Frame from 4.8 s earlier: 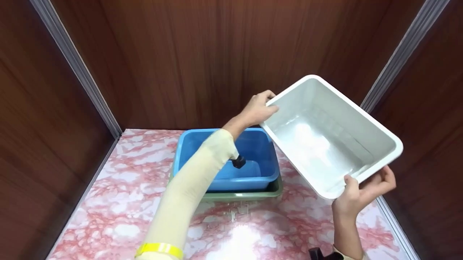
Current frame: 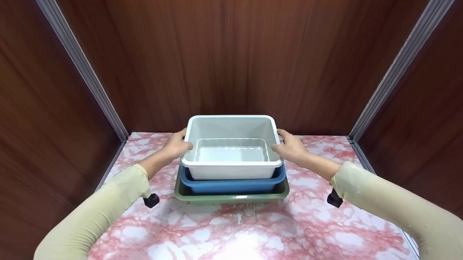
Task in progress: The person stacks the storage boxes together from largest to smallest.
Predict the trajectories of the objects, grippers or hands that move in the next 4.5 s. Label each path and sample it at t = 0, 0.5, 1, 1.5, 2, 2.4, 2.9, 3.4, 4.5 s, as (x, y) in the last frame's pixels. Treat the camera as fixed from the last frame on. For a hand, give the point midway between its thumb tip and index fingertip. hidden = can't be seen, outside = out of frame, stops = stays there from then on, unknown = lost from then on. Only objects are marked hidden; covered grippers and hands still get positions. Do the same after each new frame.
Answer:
left hand: (195, 135) (196, 139) (197, 144) (198, 147) stops
right hand: (278, 136) (278, 138) (277, 142) (276, 145) (277, 146) stops

